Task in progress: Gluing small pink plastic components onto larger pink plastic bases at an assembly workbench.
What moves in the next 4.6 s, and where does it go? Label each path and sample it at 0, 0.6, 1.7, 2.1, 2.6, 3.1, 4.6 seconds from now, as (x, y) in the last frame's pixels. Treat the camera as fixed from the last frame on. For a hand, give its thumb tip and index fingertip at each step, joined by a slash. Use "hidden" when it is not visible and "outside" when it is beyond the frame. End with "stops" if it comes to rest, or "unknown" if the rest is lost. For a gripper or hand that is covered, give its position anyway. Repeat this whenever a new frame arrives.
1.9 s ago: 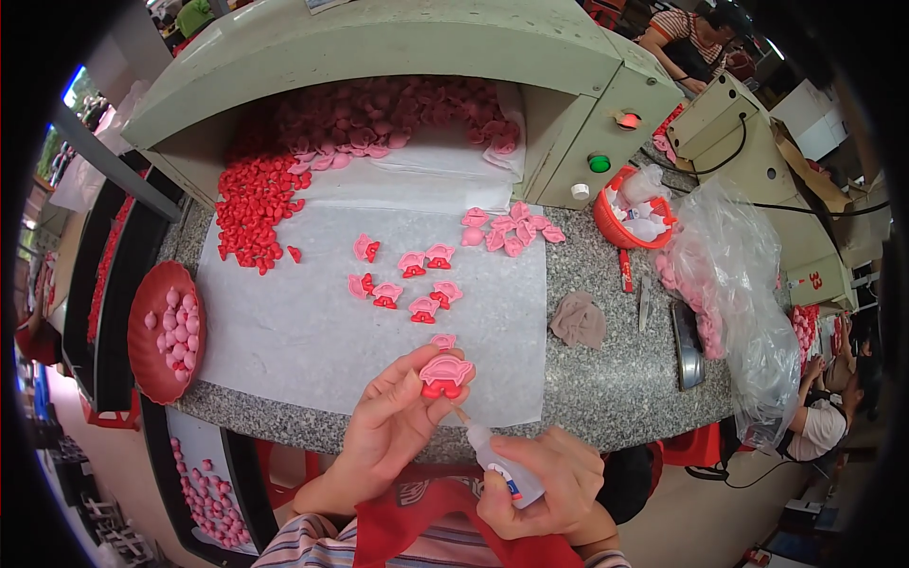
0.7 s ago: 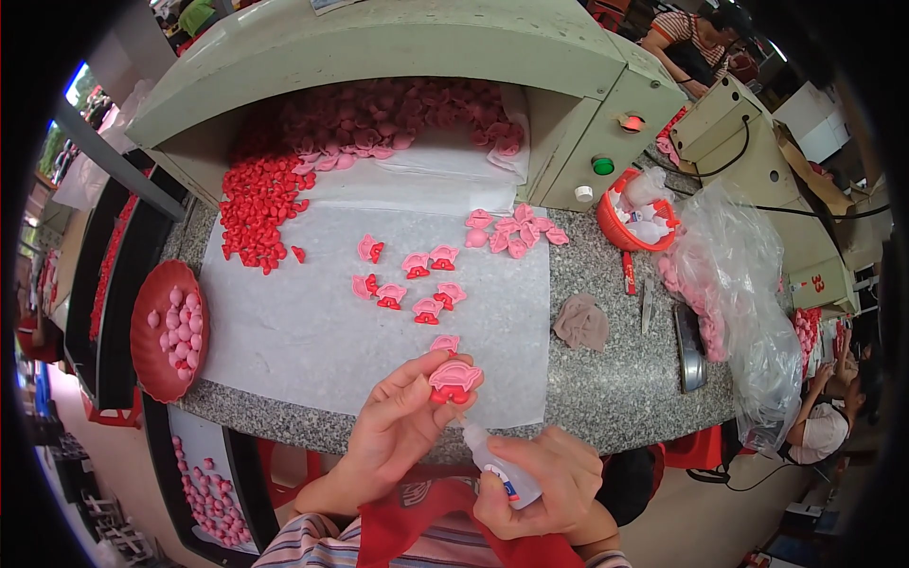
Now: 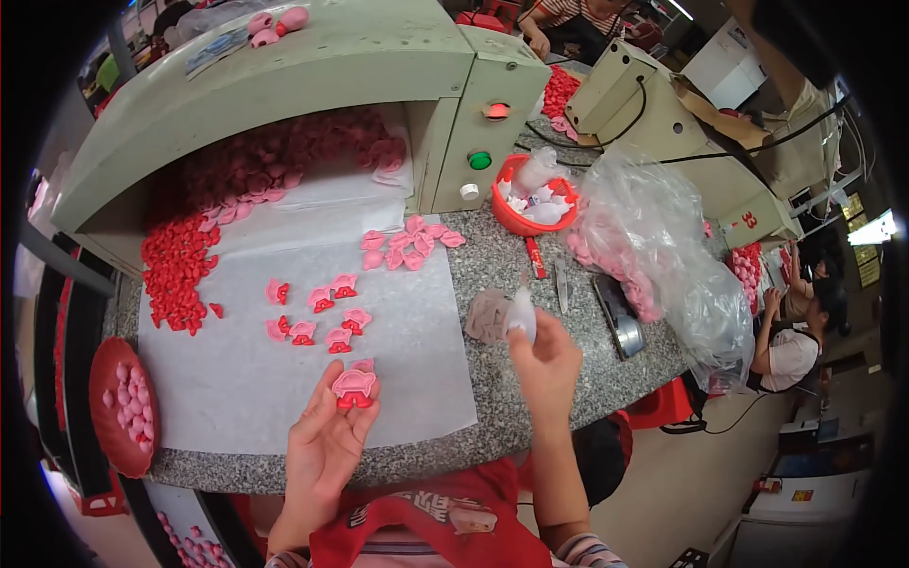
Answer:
pink plastic toy base with red feet: (354, 388) (383, 383) (389, 393) (393, 400) (403, 398) (404, 399) (411, 403)
small translucent glue bottle: (520, 318) (550, 297) stops
left hand: (323, 391)/(340, 362) (351, 387)/(365, 358) (361, 401)/(376, 373) (380, 421)/(382, 386) (389, 421)/(392, 393) (402, 424)/(394, 392) (399, 420)/(401, 397)
right hand: (514, 331)/(526, 310) (425, 280)/(431, 253) (424, 413)/(415, 384) (419, 421)/(412, 391) (423, 418)/(419, 391) (420, 420)/(420, 391) (426, 420)/(422, 404)

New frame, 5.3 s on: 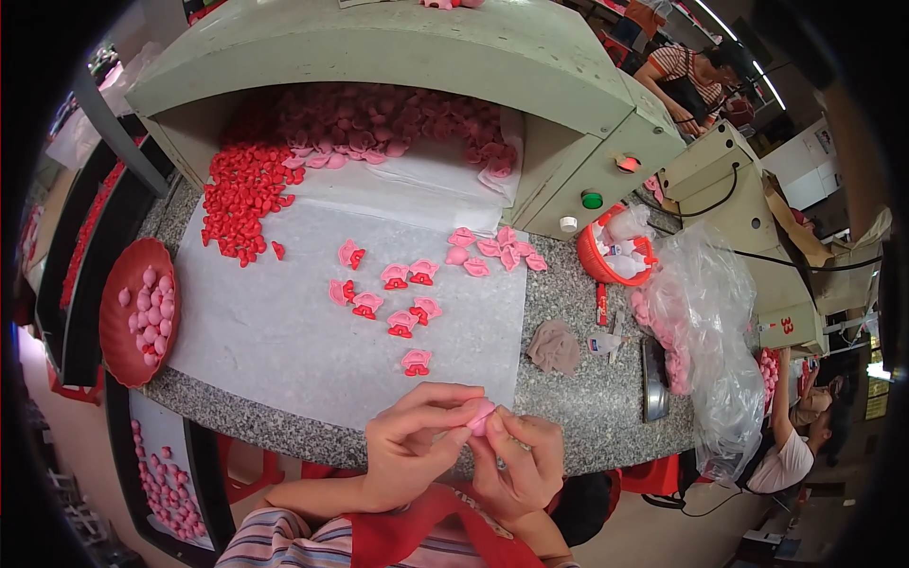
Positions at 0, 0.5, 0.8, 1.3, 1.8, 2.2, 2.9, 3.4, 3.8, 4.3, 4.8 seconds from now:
pink plastic toy base with red feet: (477, 413) (472, 414) (468, 416) (470, 422) (465, 436) (467, 436) (472, 444) (470, 431) (472, 429) (457, 412) (456, 419)
rounded pink plastic half shell: (481, 422) (477, 421) (472, 423) (473, 433) (467, 445) (468, 446) (474, 450) (471, 438) (472, 435) (455, 419) (455, 426)
left hand: (463, 431)/(475, 413) (462, 432)/(469, 423) (458, 432)/(464, 423) (457, 441)/(464, 430) (443, 445)/(452, 432) (442, 442)/(453, 433) (451, 448)/(459, 437) (449, 438)/(459, 423) (447, 437)/(454, 421) (424, 406)/(437, 394) (425, 417)/(435, 407)
right hand: (474, 431)/(490, 416) (471, 433)/(487, 420) (468, 434)/(485, 422) (463, 443)/(491, 425) (456, 462)/(487, 429) (456, 463)/(488, 431) (459, 469)/(479, 428) unknown

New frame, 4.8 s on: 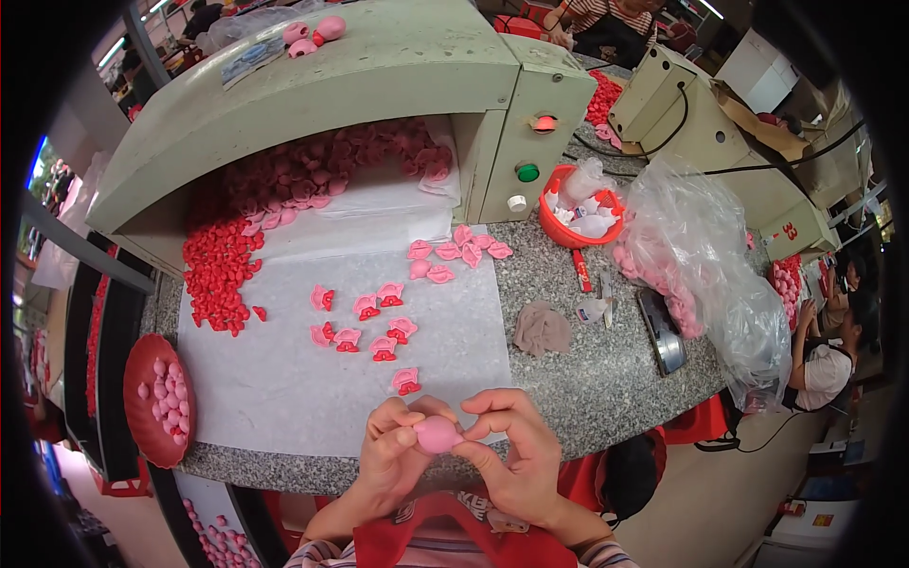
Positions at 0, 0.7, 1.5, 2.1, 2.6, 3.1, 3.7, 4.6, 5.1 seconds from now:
pink plastic toy base with red feet: (436, 429) (446, 417) (465, 443) (469, 461) (426, 426) (431, 415) (414, 420) (408, 424) (422, 440)
rounded pink plastic half shell: (436, 436) (447, 423) (457, 434) (460, 458) (414, 428) (439, 428) (426, 430) (419, 427) (424, 433)
left hand: (406, 433)/(413, 422) (421, 419)/(424, 407) (442, 449)/(453, 414) (467, 486)/(475, 445) (431, 455)/(429, 410) (411, 423)/(439, 399) (398, 426)/(431, 403) (388, 434)/(414, 410) (418, 455)/(422, 425)
right hand: (455, 450)/(471, 434) (463, 435)/(476, 424) (482, 428)/(451, 416) (476, 437)/(445, 422) (464, 433)/(472, 401) (434, 436)/(460, 416) (427, 433)/(437, 424) (424, 435)/(440, 430) (432, 451)/(450, 433)

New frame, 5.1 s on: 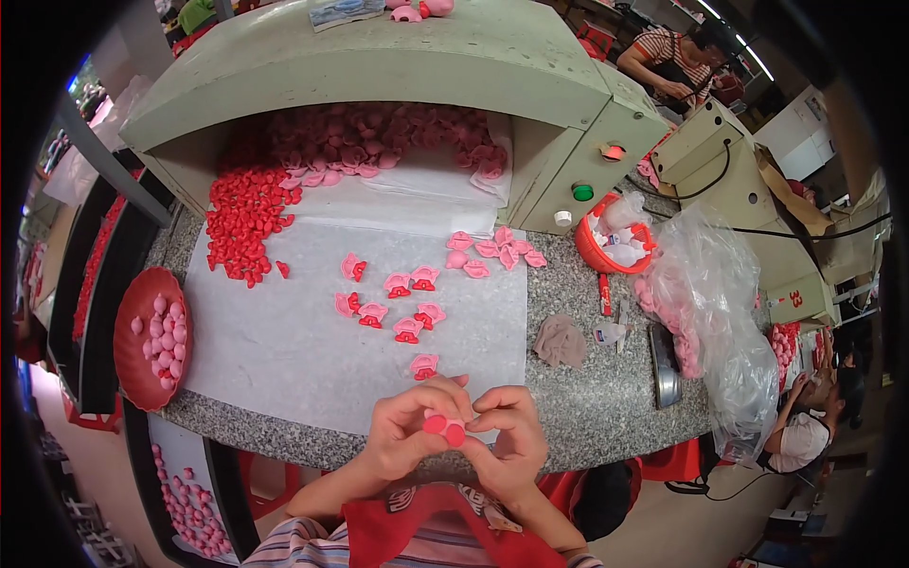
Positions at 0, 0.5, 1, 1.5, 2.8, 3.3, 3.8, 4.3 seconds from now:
pink plastic toy base with red feet: (445, 427) (459, 442) (459, 445) (459, 443) (457, 446) (458, 452) (463, 445) (447, 429)
rounded pink plastic half shell: (449, 420) (454, 432) (454, 436) (454, 433) (455, 435) (452, 442) (456, 435) (457, 424)
left hand: (444, 441)/(450, 412) (463, 466)/(467, 419) (468, 475)/(470, 436) (461, 464)/(470, 436) (462, 480)/(475, 428) (468, 472)/(468, 441) (472, 469)/(474, 436) (438, 427)/(458, 400)
right hand: (448, 440)/(472, 424) (419, 484)/(474, 375) (405, 472)/(444, 373) (405, 451)/(434, 396) (403, 471)/(471, 358) (406, 465)/(434, 391) (417, 470)/(443, 387) (464, 435)/(446, 385)

